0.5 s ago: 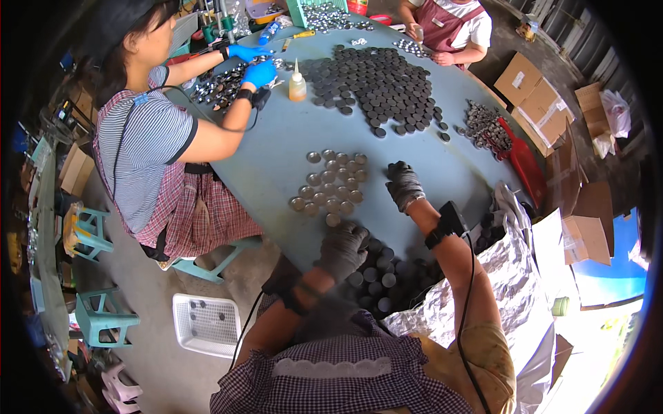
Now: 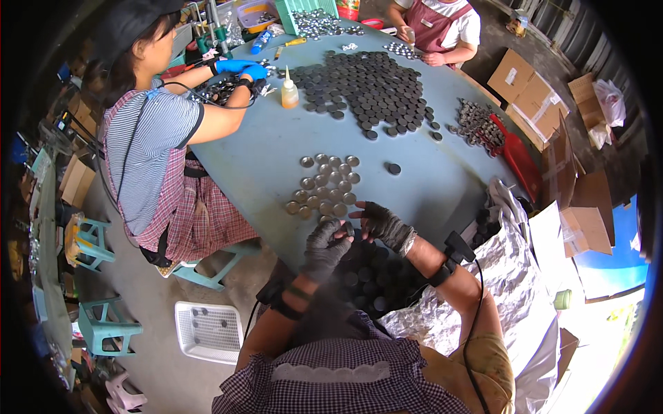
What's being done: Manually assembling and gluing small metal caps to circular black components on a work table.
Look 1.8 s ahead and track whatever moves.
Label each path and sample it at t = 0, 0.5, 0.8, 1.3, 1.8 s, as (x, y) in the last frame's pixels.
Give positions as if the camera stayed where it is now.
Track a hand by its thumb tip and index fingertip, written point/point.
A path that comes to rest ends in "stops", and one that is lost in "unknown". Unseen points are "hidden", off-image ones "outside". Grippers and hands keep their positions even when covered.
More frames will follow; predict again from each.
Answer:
black round disc: (343, 231) (342, 228) (351, 195) (382, 181) (381, 180)
left hand: (350, 239)/(345, 223) (345, 238)/(340, 220) (329, 232)/(321, 217) (349, 260)/(348, 240) (343, 252)/(335, 230)
right hand: (356, 219)/(353, 203) (350, 223)/(343, 220) (351, 204)/(354, 199) (373, 198)/(373, 187) (348, 233)/(339, 221)

